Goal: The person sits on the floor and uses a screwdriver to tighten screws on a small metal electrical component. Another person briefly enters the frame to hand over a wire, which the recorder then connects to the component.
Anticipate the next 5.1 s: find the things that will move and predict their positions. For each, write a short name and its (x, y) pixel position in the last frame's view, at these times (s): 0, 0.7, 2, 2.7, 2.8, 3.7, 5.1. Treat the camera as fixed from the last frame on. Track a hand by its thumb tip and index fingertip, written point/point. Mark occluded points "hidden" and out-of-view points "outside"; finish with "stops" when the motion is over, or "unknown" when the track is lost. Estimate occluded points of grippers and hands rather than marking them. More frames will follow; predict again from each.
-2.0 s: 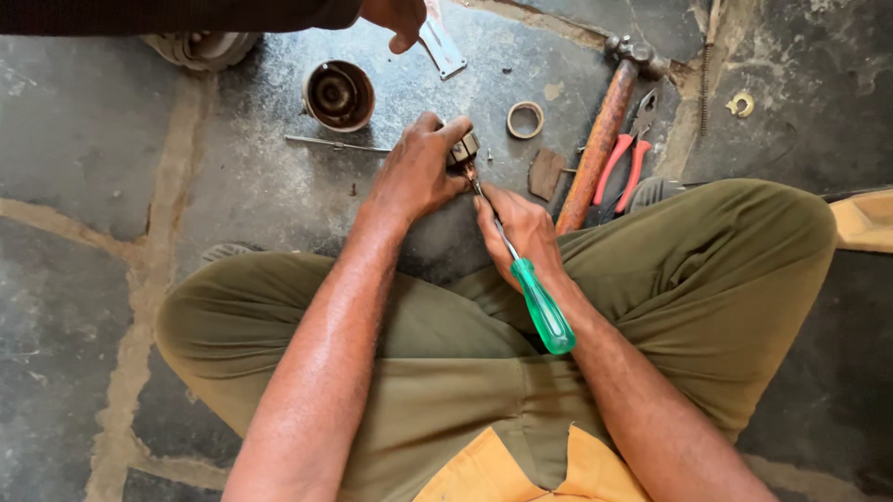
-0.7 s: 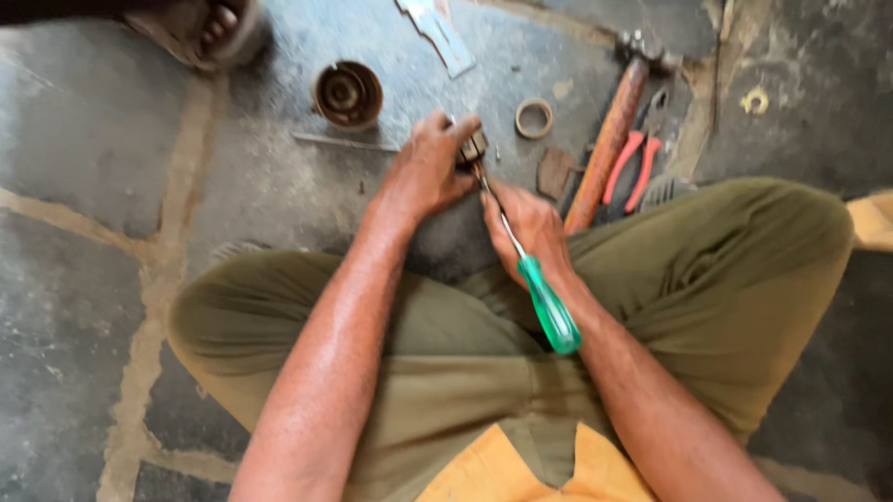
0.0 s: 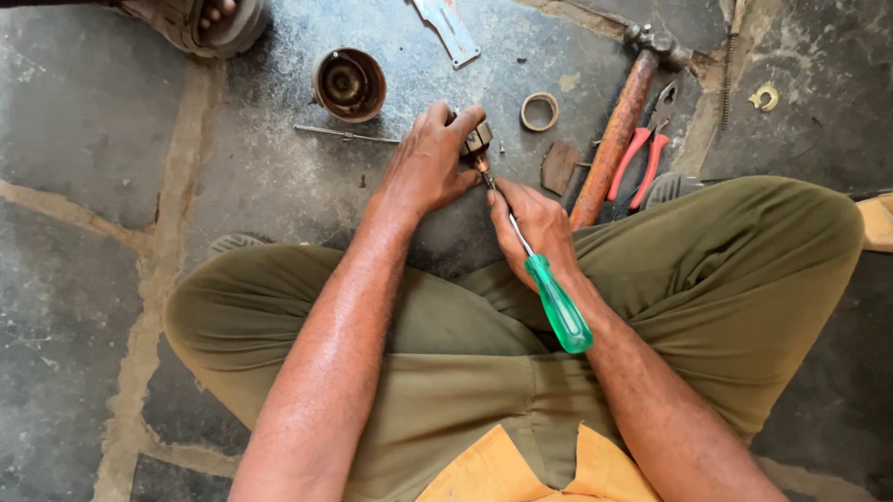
green-handled screwdriver: (539, 266) (555, 248) (540, 265) (534, 265) (536, 268) (532, 271) (530, 264)
right hand: (495, 197)/(495, 183) (507, 179)/(501, 170) (498, 195)/(500, 181) stops

